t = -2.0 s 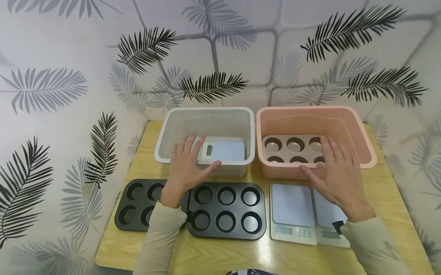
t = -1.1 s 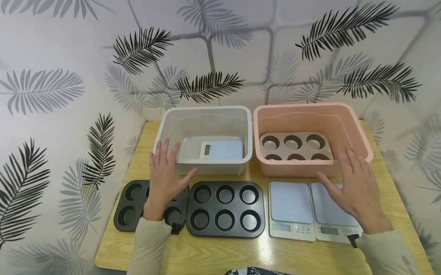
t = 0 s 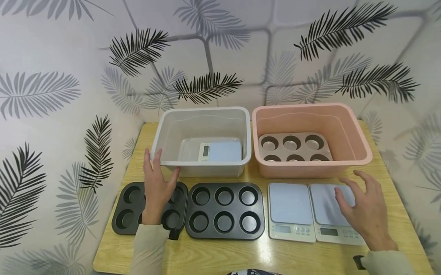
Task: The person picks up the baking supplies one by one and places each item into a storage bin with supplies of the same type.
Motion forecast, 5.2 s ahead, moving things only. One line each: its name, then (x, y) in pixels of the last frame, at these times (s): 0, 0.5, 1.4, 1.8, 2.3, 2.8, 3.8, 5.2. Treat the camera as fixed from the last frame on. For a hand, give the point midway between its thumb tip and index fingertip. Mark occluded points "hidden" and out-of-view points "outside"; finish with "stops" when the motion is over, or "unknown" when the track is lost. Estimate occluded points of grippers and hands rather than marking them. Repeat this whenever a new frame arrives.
white digital kitchen scale: (335, 213) (335, 213) (335, 213) (335, 213) (335, 211) (336, 213) (341, 215) (335, 203)
right hand: (330, 180) (334, 183) (331, 182) (330, 183) (327, 184) (330, 183) (335, 181) (347, 187)

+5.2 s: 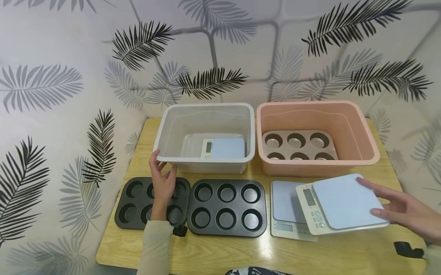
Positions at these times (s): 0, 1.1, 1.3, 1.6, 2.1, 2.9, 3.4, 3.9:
white digital kitchen scale: (341, 204) (301, 181) (291, 167) (276, 155) (257, 135) (226, 119) (216, 121) (213, 130)
right hand: (353, 187) (323, 172) (314, 163) (298, 152) (280, 133) (247, 115) (230, 112) (222, 121)

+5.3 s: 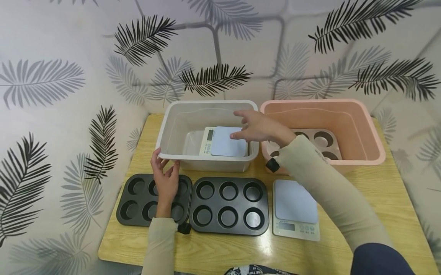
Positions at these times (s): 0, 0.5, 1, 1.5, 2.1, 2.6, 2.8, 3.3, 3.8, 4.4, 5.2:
right hand: (233, 125) (237, 129) (248, 133) (263, 145) (290, 156) (305, 165) (306, 171) (304, 176) (303, 176) (300, 184) (304, 187)

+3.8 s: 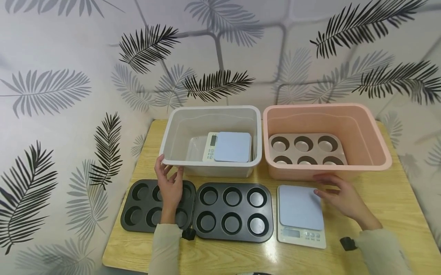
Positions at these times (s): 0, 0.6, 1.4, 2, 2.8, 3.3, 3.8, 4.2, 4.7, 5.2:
white digital kitchen scale: (301, 216) (301, 216) (302, 216) (305, 222) (302, 212) (295, 210) (291, 212) (285, 199) (277, 173) (259, 152)
right hand: (307, 180) (304, 188) (308, 192) (315, 193) (317, 191) (312, 189) (310, 191) (308, 183) (304, 166) (284, 148)

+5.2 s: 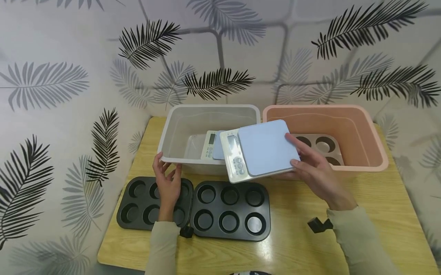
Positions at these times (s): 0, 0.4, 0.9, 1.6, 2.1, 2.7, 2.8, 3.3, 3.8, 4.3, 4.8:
white digital kitchen scale: (260, 150) (249, 146) (238, 130) (228, 123) (225, 131) (224, 136) (224, 138) (204, 144) stops
right hand: (284, 148) (274, 140) (263, 126) (246, 117) (237, 121) (237, 127) (239, 126) (254, 116) (256, 120) (264, 121) (272, 125)

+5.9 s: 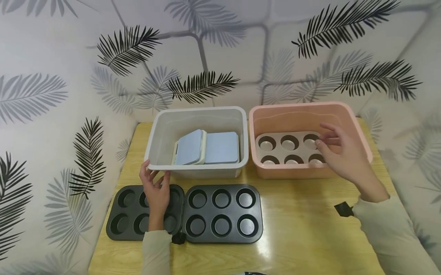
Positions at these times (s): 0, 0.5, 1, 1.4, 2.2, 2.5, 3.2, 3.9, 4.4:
left hand: (165, 163) (165, 164) (163, 165) (161, 166) (151, 168) (149, 173) (147, 187) (134, 197) (133, 200)
right hand: (312, 133) (340, 136) (354, 142) (352, 148) stops

